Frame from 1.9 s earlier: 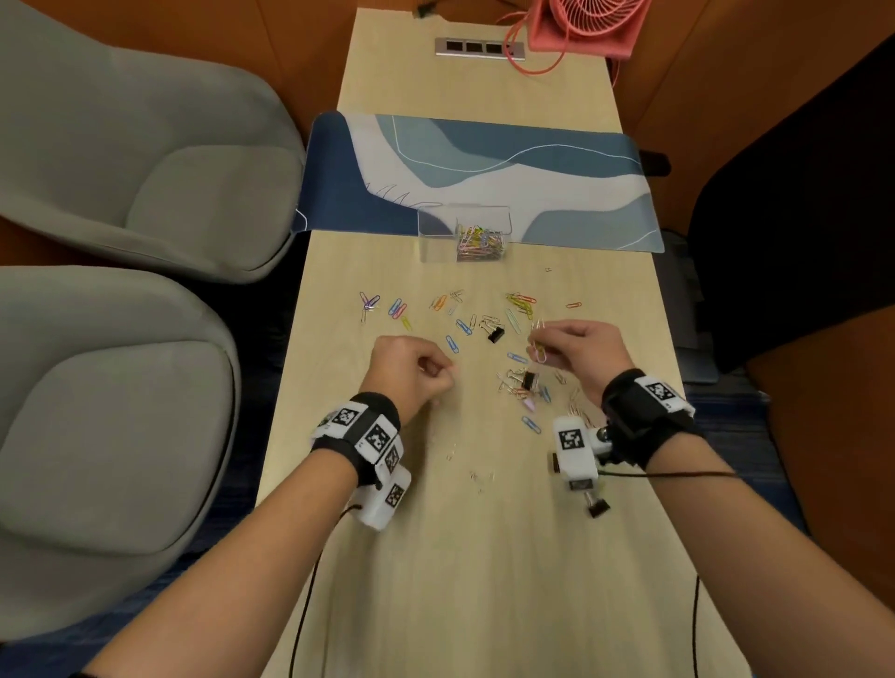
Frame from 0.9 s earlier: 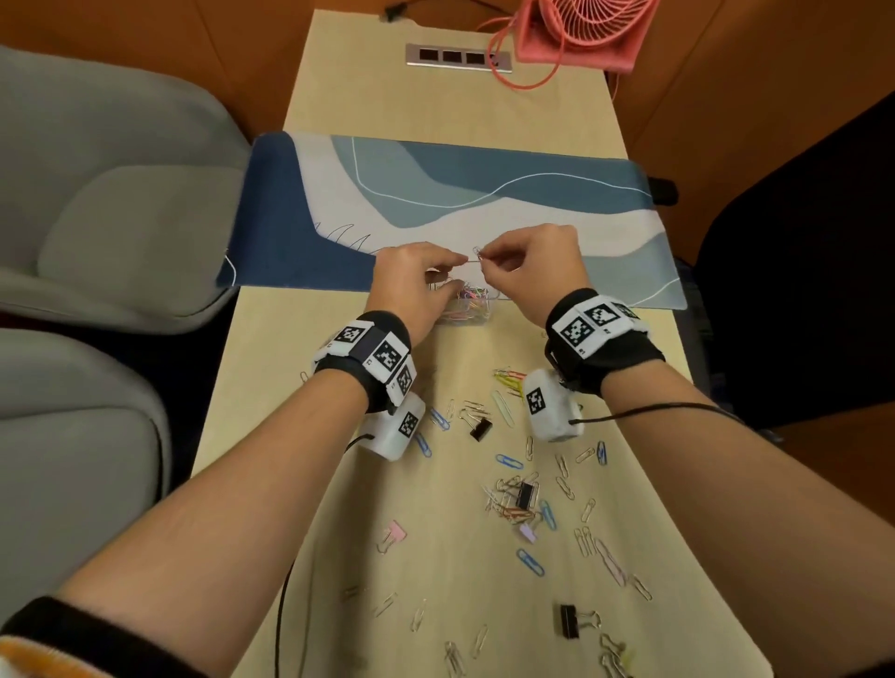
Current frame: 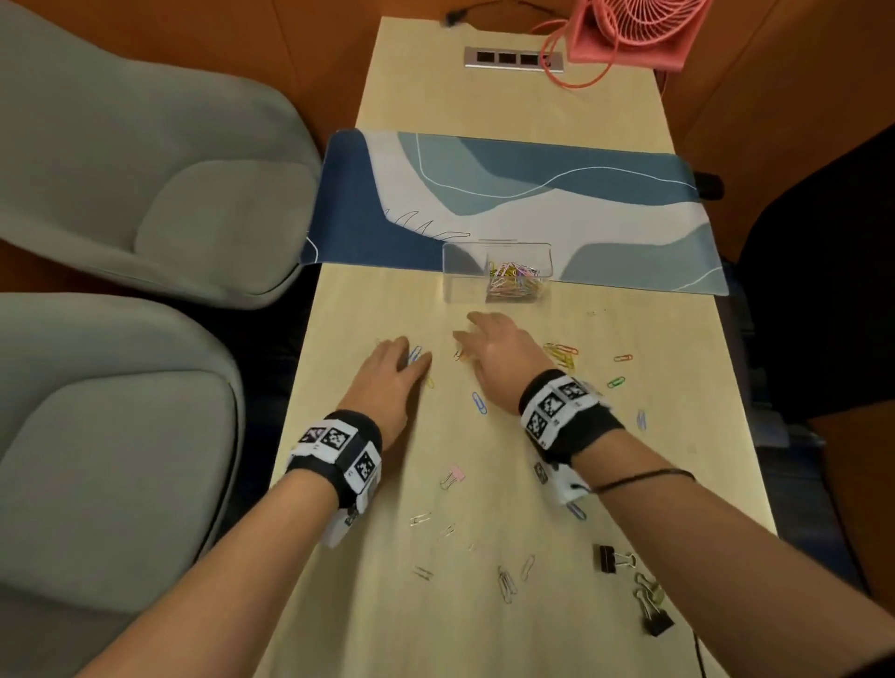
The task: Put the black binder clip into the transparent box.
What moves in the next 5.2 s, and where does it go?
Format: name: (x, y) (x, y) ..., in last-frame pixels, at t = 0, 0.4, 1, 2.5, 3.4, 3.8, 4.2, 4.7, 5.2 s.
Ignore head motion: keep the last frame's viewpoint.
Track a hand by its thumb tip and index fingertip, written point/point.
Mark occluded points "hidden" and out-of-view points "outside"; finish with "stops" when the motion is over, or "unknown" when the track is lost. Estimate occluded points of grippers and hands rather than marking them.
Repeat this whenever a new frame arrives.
small bunch of purple and pink paper clips: hidden hidden (422, 556) (453, 543) hidden hidden (411, 509) (460, 365) (525, 243)
small bunch of silver paper clips: hidden hidden hidden hidden hidden hidden hidden (533, 468) (576, 234)
left hand: (386, 397)/(422, 352) (388, 498)/(414, 460) (422, 588)/(412, 514) (441, 552)/(468, 543) (430, 542)/(440, 549) (437, 542)/(449, 537) (424, 515)/(430, 513) (464, 376)/(473, 369) (517, 252)/(528, 246)
right hand: (486, 361)/(461, 335) (501, 461)/(471, 429) (525, 597)/(540, 530) (544, 557)/(542, 547) (548, 581)/(538, 568) (509, 564)/(497, 545) (505, 542)/(500, 530) (536, 472)/(541, 469) (584, 236)/(583, 235)

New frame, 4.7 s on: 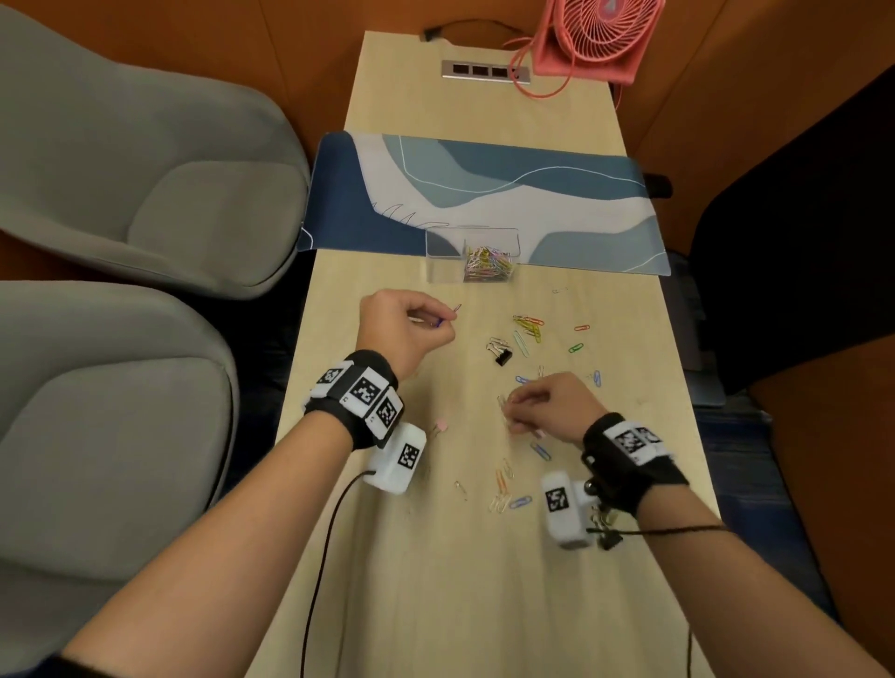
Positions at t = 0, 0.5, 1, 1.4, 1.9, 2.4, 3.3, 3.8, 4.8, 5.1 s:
black binder clip: (536, 403) (536, 403) (536, 403) (536, 403) (536, 403) (536, 403) (495, 452) (561, 390) (531, 361) (531, 361)
small bunch of purple and pink paper clips: (442, 319) (495, 224) hidden hidden hidden hidden hidden hidden hidden hidden
small bunch of silver paper clips: (505, 408) (537, 216) (511, 223) hidden hidden hidden hidden hidden hidden hidden
left hand: (446, 327)/(453, 321) (489, 232)/(498, 227) (499, 236)/(500, 227) (403, 261)/(420, 258) (397, 368)/(428, 365) (375, 462)/(401, 421) (441, 510)/(445, 479) (443, 439)/(445, 424) (454, 489)/(457, 460) (469, 465)/(483, 429)
right hand: (507, 411)/(511, 410) (543, 217)/(542, 216) (517, 223)/(517, 226) (496, 235)/(491, 236) (512, 306)/(486, 303) (550, 396)/(541, 392) (498, 462)/(500, 459) (560, 402)/(558, 391) (550, 454)/(532, 423) (545, 487)/(514, 448)

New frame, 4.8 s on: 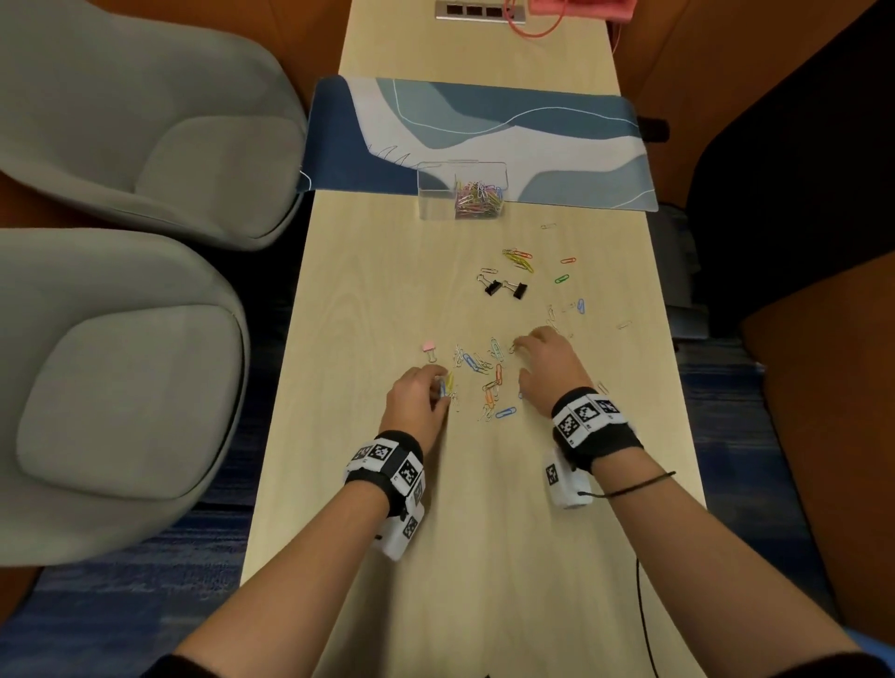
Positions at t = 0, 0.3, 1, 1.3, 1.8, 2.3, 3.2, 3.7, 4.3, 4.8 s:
small bunch of orange and silver paper clips: hidden hidden hidden hidden (496, 371) (531, 309) (508, 151) (474, 181) hidden hidden
left hand: (445, 401)/(447, 376) (458, 380)/(471, 350) (448, 396)/(454, 399) (450, 396)/(456, 400) (450, 395)/(456, 397) (461, 293)/(465, 287) (484, 167)/(483, 158) (448, 182)/(455, 176) (464, 363)/(473, 354) (415, 421)/(443, 395)
right hand: (532, 370)/(517, 344) (528, 399)/(500, 367) (517, 399)/(498, 398) (506, 389)/(492, 391) (505, 385)/(501, 381) (537, 305)/(547, 294) (514, 151)/(523, 142) (480, 168)/(474, 175) (532, 340)/(499, 327) (523, 405)/(515, 382)

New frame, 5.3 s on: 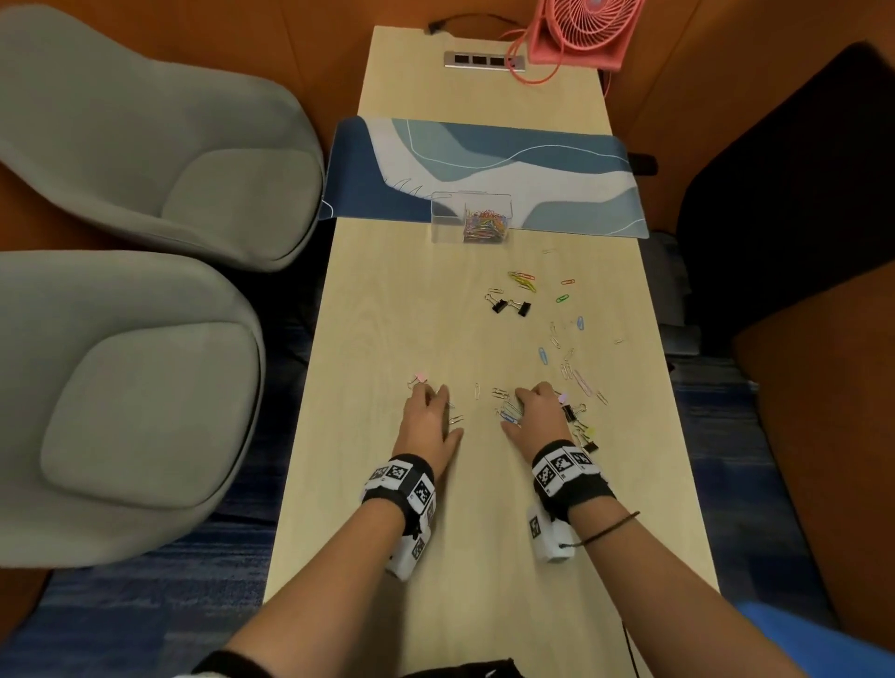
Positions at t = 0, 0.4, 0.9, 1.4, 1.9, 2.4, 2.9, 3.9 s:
small bunch of blue and silver paper clips: (506, 411) (495, 407) (506, 385) (516, 362) (542, 191) (514, 185) (488, 203) hidden
left hand: (461, 430)/(447, 393) (447, 410)/(444, 410) (445, 407)/(447, 408) (449, 333)/(452, 331) (481, 187)/(484, 182) (491, 196)/(494, 185) (429, 196)/(438, 187) (461, 364)/(473, 361)
right hand: (507, 423)/(518, 401) (511, 406)/(504, 410) (504, 397)/(494, 400) (517, 362)/(520, 361) (550, 180)/(549, 181) (520, 177)/(519, 176) (492, 201)/(488, 199) (520, 359)/(488, 355)

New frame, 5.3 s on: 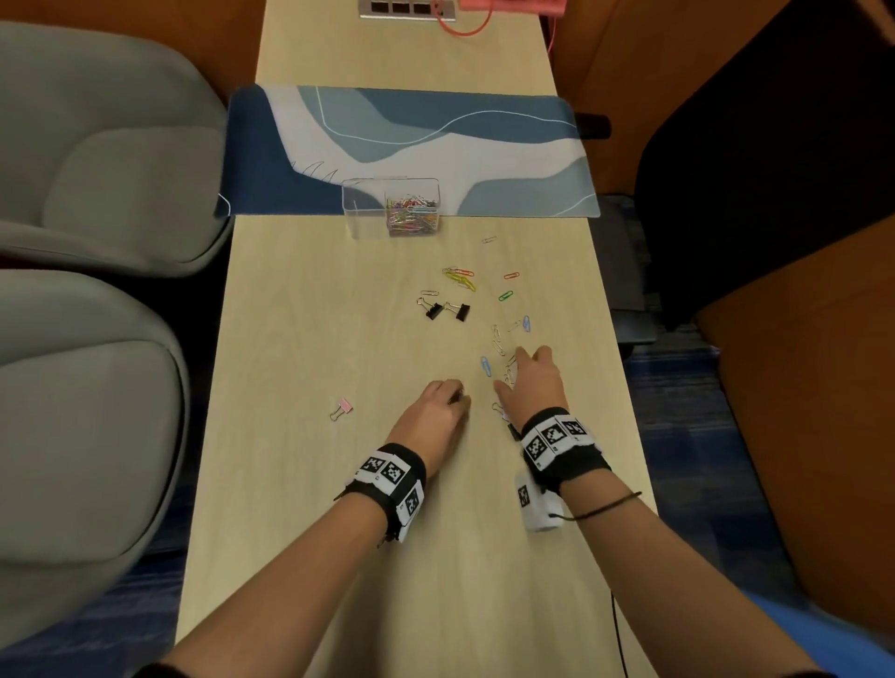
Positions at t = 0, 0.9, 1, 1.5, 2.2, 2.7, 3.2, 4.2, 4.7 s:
small bunch of green and silver paper clips: hidden hidden hidden hidden hidden hidden hidden (497, 332) (490, 262)
small bunch of yellow and red paper clips: (460, 278) (460, 278) (460, 278) (460, 278) (460, 278) (460, 278) (470, 286) (438, 252) (418, 231)
left hand: (458, 422)/(462, 409) (444, 397)/(451, 395) (443, 394)/(454, 391) (399, 226)/(400, 217) (411, 184)/(412, 177) (373, 184)/(383, 178) (452, 273)/(469, 265) (474, 308)/(479, 305) (421, 240)/(424, 228)
right hand: (499, 380)/(520, 356) (507, 372)/(492, 374) (508, 370)/(493, 371) (487, 305)/(493, 304) (444, 171)/(442, 168) (433, 176)/(415, 179) (516, 267)/(488, 241) (518, 350)/(505, 349) (510, 334)/(504, 332)

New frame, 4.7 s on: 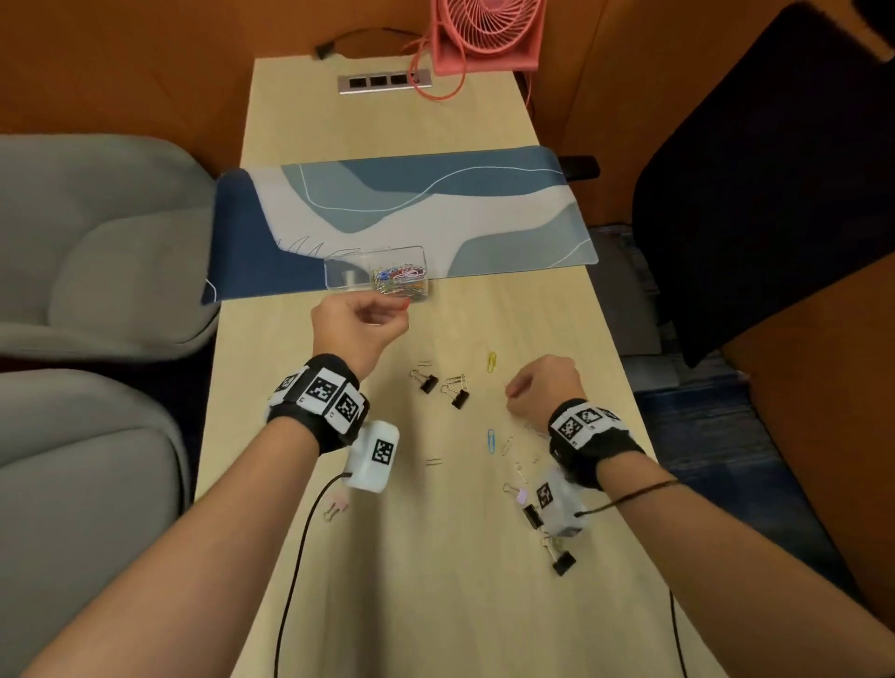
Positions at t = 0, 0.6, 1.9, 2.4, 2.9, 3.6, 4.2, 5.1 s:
small bunch of green and silver paper clips: (482, 330) (459, 229) hidden hidden hidden hidden hidden hidden
small bunch of yellow and red paper clips: (403, 305) (393, 240) hidden hidden hidden hidden hidden hidden
left hand: (405, 318)/(406, 305) (390, 248)/(391, 236) (419, 359)/(421, 358) (423, 364)/(429, 366) (443, 466)/(450, 466) (527, 471)/(512, 436) (485, 474)/(497, 443) (477, 446)/(481, 443)
right hand: (513, 402)/(507, 401) (461, 241)/(466, 217) (461, 364)/(453, 359) (502, 407)/(500, 406) (526, 400)/(491, 371) (551, 472)/(549, 420) (560, 461)/(548, 466) (538, 450)/(532, 452)

